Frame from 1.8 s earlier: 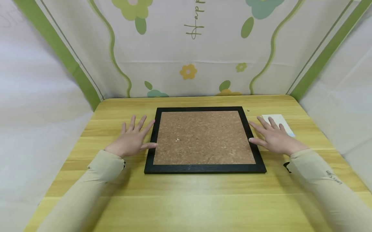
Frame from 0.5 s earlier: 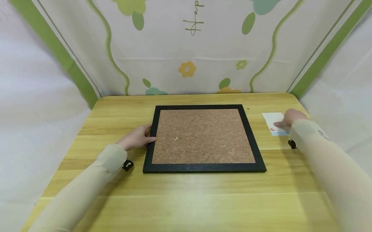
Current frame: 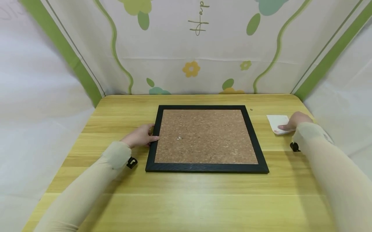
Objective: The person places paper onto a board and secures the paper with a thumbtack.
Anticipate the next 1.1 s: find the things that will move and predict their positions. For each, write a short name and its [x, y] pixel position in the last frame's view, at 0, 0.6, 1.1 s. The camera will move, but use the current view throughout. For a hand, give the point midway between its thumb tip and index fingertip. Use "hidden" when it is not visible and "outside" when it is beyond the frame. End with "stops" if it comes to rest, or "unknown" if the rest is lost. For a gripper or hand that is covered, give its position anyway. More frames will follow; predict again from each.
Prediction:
white note paper with blue stripe: [284, 127] [288, 128] [271, 121]

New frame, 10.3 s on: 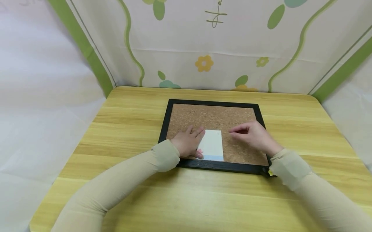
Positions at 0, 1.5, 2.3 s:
small metal thumbtack: [229, 132] [209, 140] [215, 130]
right hand: [231, 134] [212, 144] [217, 132]

